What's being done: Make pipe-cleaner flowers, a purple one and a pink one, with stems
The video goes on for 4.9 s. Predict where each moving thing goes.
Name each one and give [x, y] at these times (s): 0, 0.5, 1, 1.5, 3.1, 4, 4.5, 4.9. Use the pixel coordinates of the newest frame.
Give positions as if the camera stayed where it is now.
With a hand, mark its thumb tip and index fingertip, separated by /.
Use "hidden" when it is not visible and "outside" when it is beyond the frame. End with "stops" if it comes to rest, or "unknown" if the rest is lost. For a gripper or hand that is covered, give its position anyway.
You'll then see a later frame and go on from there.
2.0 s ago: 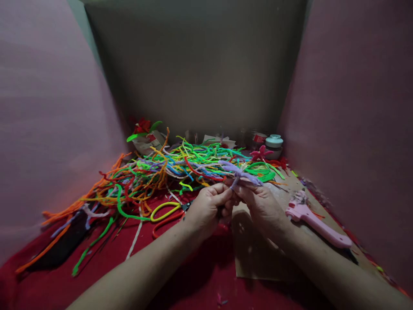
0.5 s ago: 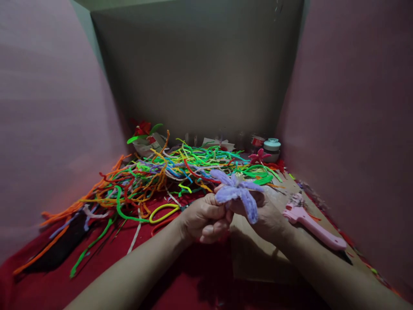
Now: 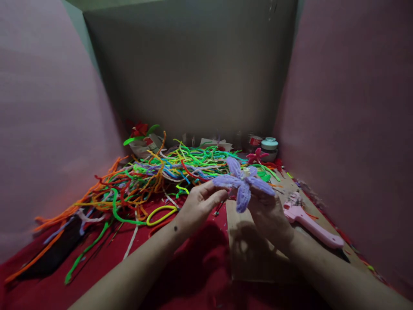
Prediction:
purple pipe-cleaner flower: [244, 182] [237, 187] [232, 190] [235, 188] [237, 188] [239, 185] [235, 178] [236, 178]
left hand: [229, 192]/[234, 192] [241, 208]/[239, 216] [239, 206]/[233, 203] [243, 215]/[245, 204] [216, 179]/[219, 196] [228, 201]/[231, 212] [235, 197]/[226, 209] [234, 198]/[231, 212]
right hand: [236, 191]/[233, 188] [236, 192]/[234, 190] [233, 196]/[231, 192] [235, 197]/[235, 191] [230, 196]/[228, 190] [229, 198]/[226, 192] [228, 196]/[226, 196] [232, 194]/[225, 191]

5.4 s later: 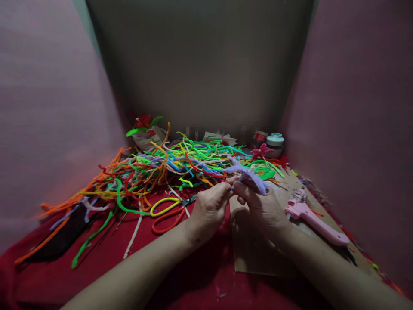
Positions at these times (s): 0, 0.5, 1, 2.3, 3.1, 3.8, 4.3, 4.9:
left hand: [235, 194]/[241, 200] [236, 187]/[234, 198] [234, 188]/[236, 199] [237, 190]/[238, 202] [235, 192]/[237, 203] [237, 187]/[234, 201] [236, 190]/[236, 198] [233, 186]/[235, 203]

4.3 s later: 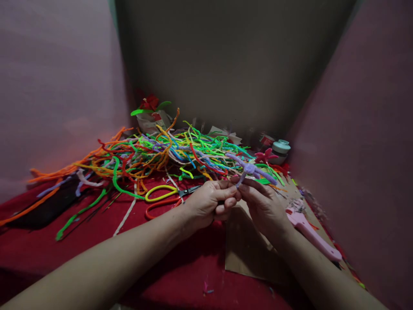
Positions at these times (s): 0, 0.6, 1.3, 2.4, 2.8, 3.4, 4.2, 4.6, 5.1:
left hand: [241, 189]/[239, 197] [238, 184]/[237, 202] [236, 192]/[237, 199] [240, 191]/[242, 202] [242, 198]/[244, 201] [234, 195]/[241, 192] [242, 188]/[243, 194] [239, 188]/[238, 197] [243, 191]/[240, 191]

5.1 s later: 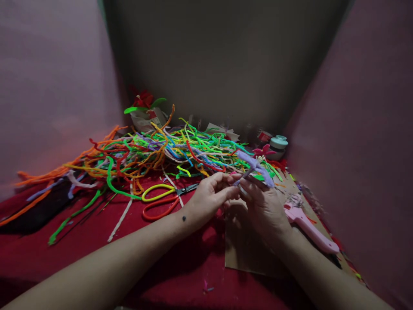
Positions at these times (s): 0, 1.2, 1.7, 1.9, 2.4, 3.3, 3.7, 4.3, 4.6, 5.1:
purple pipe-cleaner flower: [254, 165] [249, 168] [249, 172] [250, 171] [250, 167] [253, 173] [250, 166] stops
left hand: [242, 188]/[238, 188] [237, 187]/[241, 186] [235, 194]/[230, 203] [239, 190]/[231, 203] [240, 190]/[234, 200] [238, 189]/[232, 197] [237, 185]/[230, 196] [237, 187]/[236, 196] [238, 191]/[236, 196] [238, 185]/[235, 193]
right hand: [241, 181]/[238, 178] [238, 185]/[238, 190] [241, 182]/[237, 181] [239, 184]/[237, 183] [241, 188]/[236, 181] [243, 181]/[241, 187] [240, 185]/[238, 181] [238, 185]/[234, 182] [239, 182]/[238, 181] [241, 181]/[240, 186]

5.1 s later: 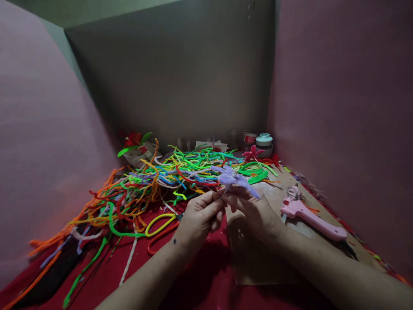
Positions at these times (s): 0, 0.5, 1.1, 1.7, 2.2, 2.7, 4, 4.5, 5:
purple pipe-cleaner flower: [233, 179] [228, 175] [229, 176] [230, 180] [230, 181] [224, 201] [236, 181] [233, 182] [233, 182]
left hand: [225, 199]/[226, 207] [221, 198]/[221, 206] [226, 205]/[225, 208] [225, 203]/[220, 216] [224, 202]/[222, 212] [219, 219]/[214, 227] [212, 190]/[213, 195] [252, 218]/[248, 231] [249, 217]/[250, 221]
right hand: [224, 195]/[226, 200] [225, 196]/[217, 195] [226, 198]/[223, 194] [224, 196]/[228, 202] [224, 200]/[226, 202] [218, 223]/[224, 214] [230, 195]/[233, 191] [232, 196]/[232, 197] [237, 186]/[231, 185]

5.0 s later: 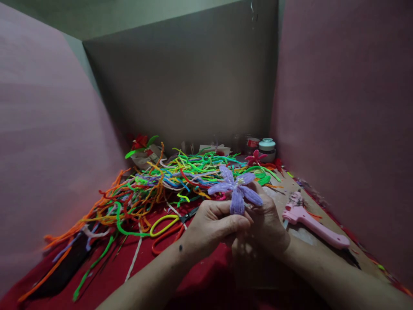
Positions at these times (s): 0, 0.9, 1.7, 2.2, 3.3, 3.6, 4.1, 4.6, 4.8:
purple pipe-cleaner flower: [235, 186] [243, 178] [233, 178] [234, 181] [232, 181] [232, 182] [233, 180] [236, 178] [237, 178]
left hand: [249, 220]/[251, 225] [234, 203]/[237, 202] [229, 202]/[227, 213] [226, 209]/[227, 217] [224, 202]/[224, 214] [224, 205]/[227, 217] [223, 199]/[225, 216] [225, 201]/[233, 215] [231, 208]/[232, 222]
right hand: [239, 191]/[233, 189] [233, 193]/[232, 194] [228, 201]/[227, 204] [227, 206]/[223, 199] [227, 204]/[226, 201] [225, 206]/[225, 203] [228, 200]/[225, 199] [231, 195]/[230, 194] [230, 197]/[232, 197]

